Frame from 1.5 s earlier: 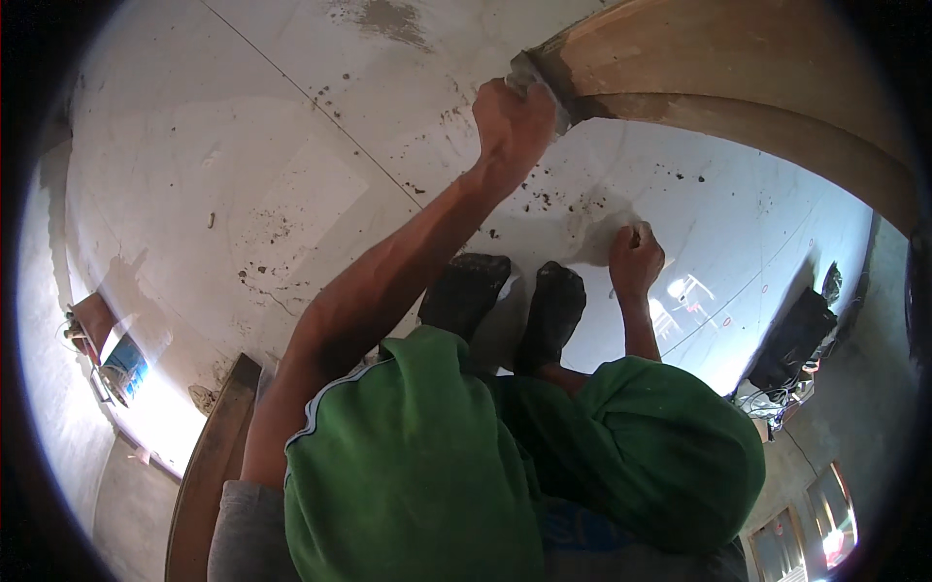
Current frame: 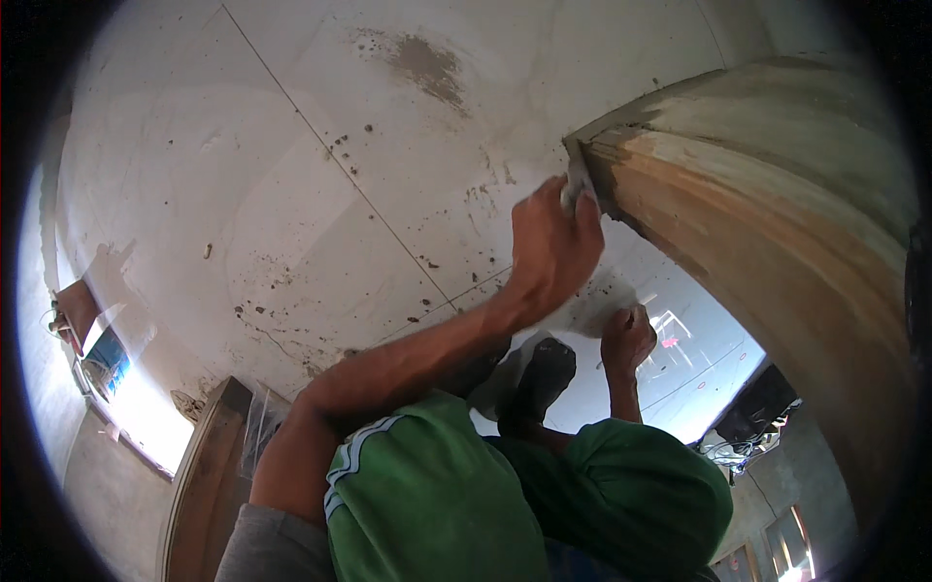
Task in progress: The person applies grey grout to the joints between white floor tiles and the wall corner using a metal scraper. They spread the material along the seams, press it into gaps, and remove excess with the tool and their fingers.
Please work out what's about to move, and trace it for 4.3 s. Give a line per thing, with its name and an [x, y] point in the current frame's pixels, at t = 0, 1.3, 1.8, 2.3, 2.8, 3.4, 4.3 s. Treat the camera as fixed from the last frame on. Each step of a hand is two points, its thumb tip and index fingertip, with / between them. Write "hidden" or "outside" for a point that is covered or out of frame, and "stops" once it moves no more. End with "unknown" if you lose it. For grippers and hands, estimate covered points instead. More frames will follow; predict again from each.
metal scraper: [578, 178] [564, 122] [573, 122] [577, 129] [587, 132] [620, 81] [575, 143]
left hand: [582, 198]/[576, 199] [589, 94]/[570, 88] [618, 95]/[591, 80] [641, 88]/[606, 77] [654, 96]/[630, 83] [623, 57]/[605, 53] [564, 152]/[557, 152]

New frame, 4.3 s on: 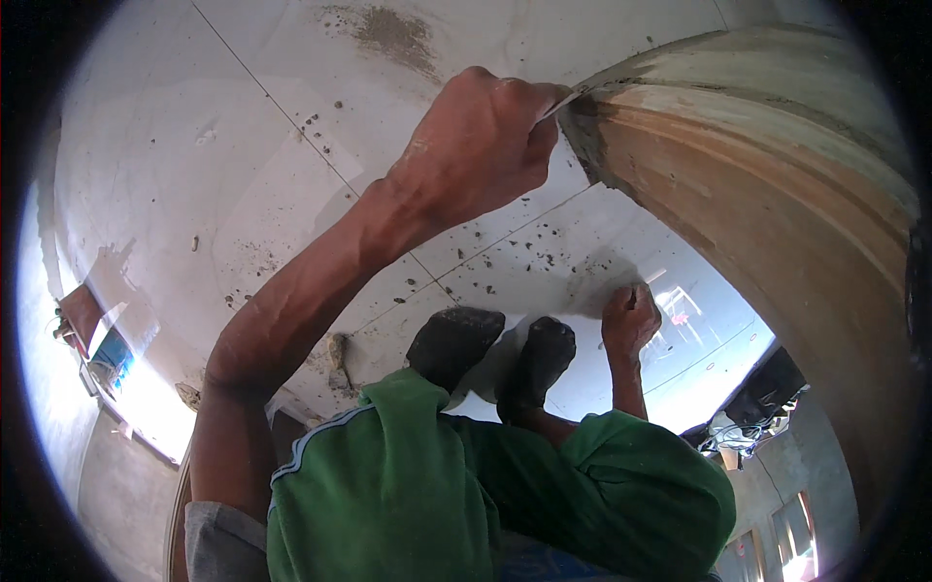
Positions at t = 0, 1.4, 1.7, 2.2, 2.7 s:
metal scraper: [558, 103] [592, 54] [628, 68] [651, 34] [587, 75]
left hand: [546, 113]/[538, 114] [576, 81]/[573, 84] [588, 94]/[585, 78] [627, 58]/[600, 46] [623, 32]/[589, 29]

